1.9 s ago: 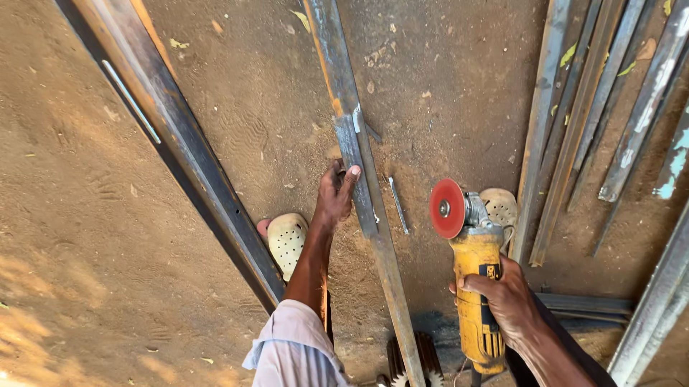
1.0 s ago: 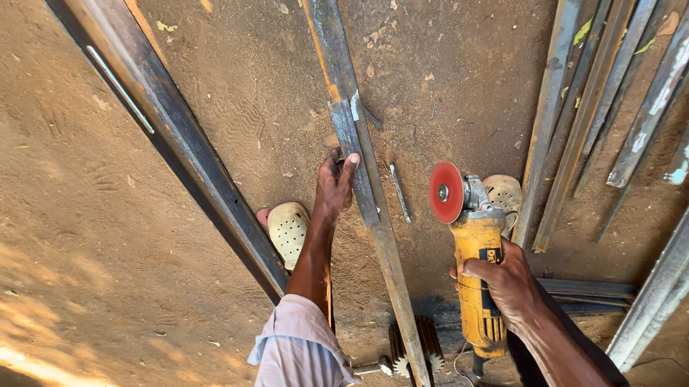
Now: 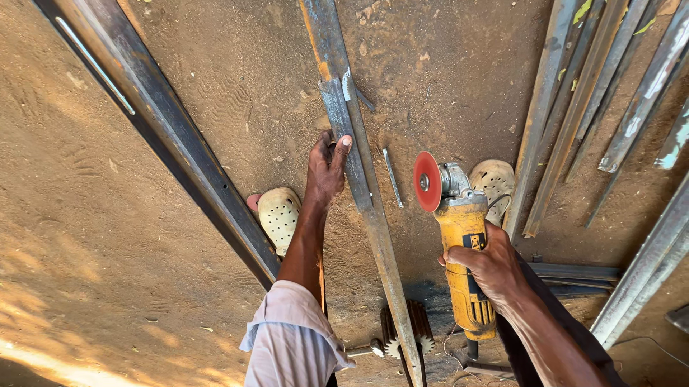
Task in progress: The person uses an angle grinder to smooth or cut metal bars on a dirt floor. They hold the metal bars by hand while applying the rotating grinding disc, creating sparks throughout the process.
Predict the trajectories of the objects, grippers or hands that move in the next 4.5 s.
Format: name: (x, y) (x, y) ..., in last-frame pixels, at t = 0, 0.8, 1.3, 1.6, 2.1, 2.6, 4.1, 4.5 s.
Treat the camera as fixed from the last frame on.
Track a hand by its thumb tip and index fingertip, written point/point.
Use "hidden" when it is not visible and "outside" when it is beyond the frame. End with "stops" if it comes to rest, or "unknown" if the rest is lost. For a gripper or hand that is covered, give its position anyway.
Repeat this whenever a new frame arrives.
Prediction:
yellow angle grinder with red disc: (464, 239) (462, 241) (462, 240) (464, 239) (458, 241) (432, 245) (419, 187) (409, 151)
left hand: (351, 129)/(330, 123) (351, 128)/(337, 119) (352, 127)/(342, 118) (353, 127)/(341, 119) (352, 128)/(339, 120) (353, 130)/(347, 121) (354, 129)/(352, 122) (355, 129)/(353, 123)
right hand: (450, 258)/(450, 243) (449, 258)/(448, 242) (451, 257)/(451, 241) (451, 256)/(452, 239) (445, 256)/(447, 242) (418, 257)/(430, 232) (403, 200)/(409, 191) (396, 165)/(398, 156)

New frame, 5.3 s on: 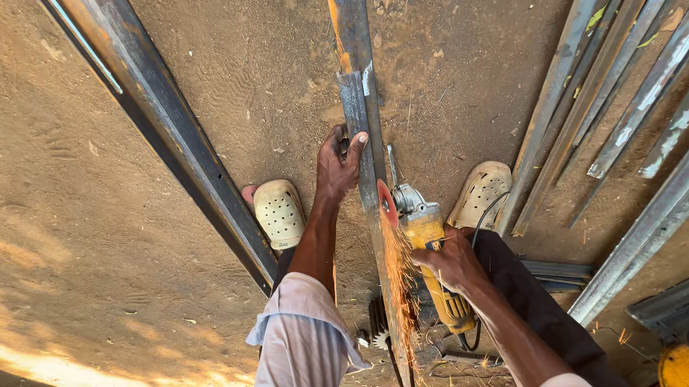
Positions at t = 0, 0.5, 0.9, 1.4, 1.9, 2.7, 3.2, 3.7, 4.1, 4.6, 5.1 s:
yellow angle grinder with red disc: (431, 249) (465, 253) (450, 258) (446, 253) (445, 250) (443, 249) (434, 249) (432, 247) stops
short angle iron piece: (358, 140) (343, 146) (348, 140) (351, 134) stops
left hand: (366, 130)/(360, 123) (348, 134)/(333, 125) (354, 127)/(351, 119) (355, 123)/(350, 114) (358, 125)/(354, 118) (357, 124)/(354, 116) (357, 124)/(353, 117) (359, 123)/(356, 115) (359, 123)/(356, 116) (357, 119)/(352, 113) (357, 120)/(348, 112)
right hand: (414, 258)/(422, 241) (450, 267)/(447, 258) (437, 270)/(437, 267) (432, 270)/(432, 265) (433, 267)/(434, 260) (430, 266)/(430, 257) (420, 264)/(423, 256) stops

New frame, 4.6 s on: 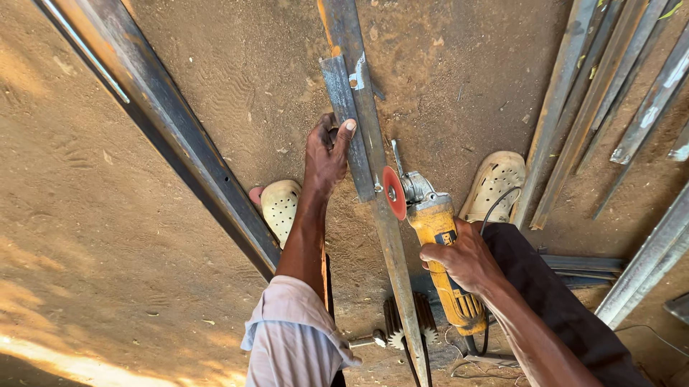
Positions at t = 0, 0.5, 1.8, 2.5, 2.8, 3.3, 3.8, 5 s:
yellow angle grinder with red disc: (438, 239) (439, 238) (437, 239) (435, 241) (436, 240) (432, 212) (423, 160) (436, 247)
short angle iron piece: (349, 128) (349, 127) (351, 127) (351, 128) (352, 128) (356, 131) (357, 130) (308, 134)
left hand: (354, 113)/(350, 107) (355, 114)/(347, 107) (357, 113)/(356, 106) (359, 112)/(354, 107) (358, 115)/(354, 108) (359, 111)/(352, 105) (361, 104)/(356, 99) (492, 339)/(428, 287)
right hand: (425, 257)/(431, 249) (427, 257)/(432, 252) (425, 254)/(431, 244) (424, 256)/(430, 245) (426, 258)/(430, 249) (419, 228)/(420, 215) (408, 178)/(415, 165) (422, 259)/(426, 252)

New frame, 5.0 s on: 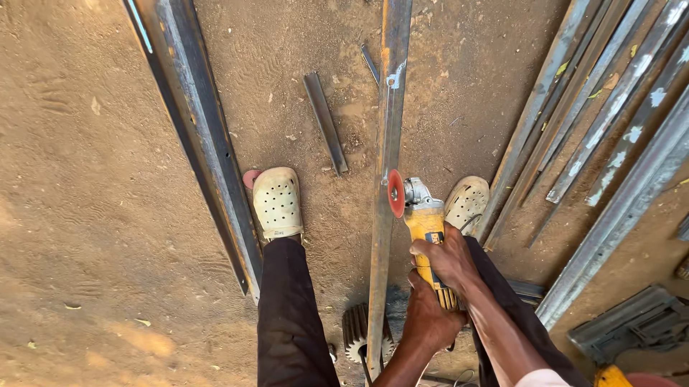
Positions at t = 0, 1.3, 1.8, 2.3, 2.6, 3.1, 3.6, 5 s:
yellow angle grinder with red disc: (427, 239) (424, 234) (423, 231) (422, 229) (422, 225) (424, 217) (425, 208) (428, 194)
left hand: (473, 315)/(415, 275) (479, 304)/(427, 274) (458, 305)/(402, 267) (460, 300)/(411, 266) (456, 295)/(406, 261) (457, 296)/(403, 253) (456, 292)/(403, 247) (429, 263)/(389, 217)
right hand: (415, 248)/(417, 244) (413, 244)/(414, 242) (413, 240)/(413, 238) (412, 236)/(413, 235) (410, 234)/(410, 230) (412, 227)/(412, 225) (413, 218)/(413, 219) (415, 201)/(414, 200)

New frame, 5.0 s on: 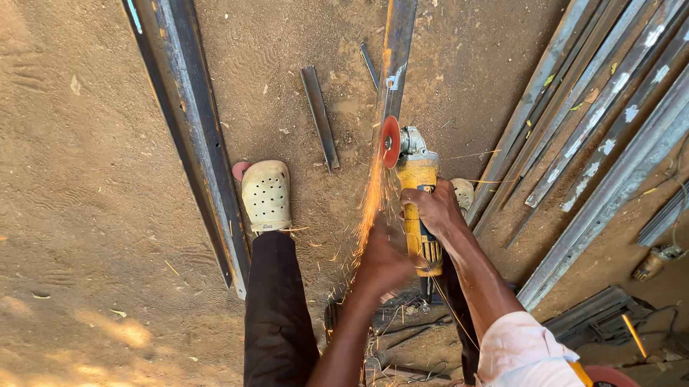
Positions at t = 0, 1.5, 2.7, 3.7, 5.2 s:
yellow angle grinder with red disc: (419, 193) (421, 171) (432, 157) (429, 165) (413, 232)
left hand: (417, 260)/(380, 214) (331, 225)/(308, 200) (338, 225)/(315, 200) (339, 227)/(316, 201) (343, 239)/(323, 212)
right hand: (405, 200)/(405, 198) (408, 180)/(408, 176) (417, 166)/(417, 162) (412, 172)/(413, 169) (397, 237)/(398, 232)

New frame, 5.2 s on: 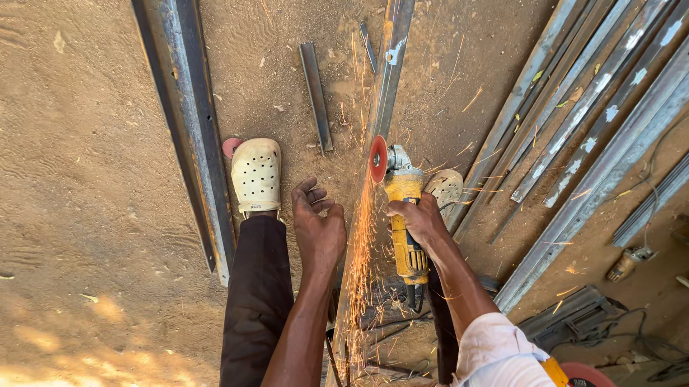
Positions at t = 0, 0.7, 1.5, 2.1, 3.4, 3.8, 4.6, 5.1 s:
yellow angle grinder with red disc: (405, 206) (402, 203) (420, 147) (411, 129) (412, 127) (410, 154) (395, 207) (405, 166)
left hand: (335, 208)/(316, 180) (338, 196)/(327, 172) (349, 193)/(332, 169) (340, 197)/(326, 173) (343, 196)/(327, 174) (349, 193)/(334, 171) (346, 212)/(331, 186) (347, 201)/(332, 178)
right hand: (389, 211)/(390, 207) (367, 177)/(366, 174) (403, 146)/(403, 144) (395, 131)/(395, 131) (393, 129)/(394, 129) (390, 155)/(391, 152) (382, 211)/(381, 209) (389, 168)/(390, 166)

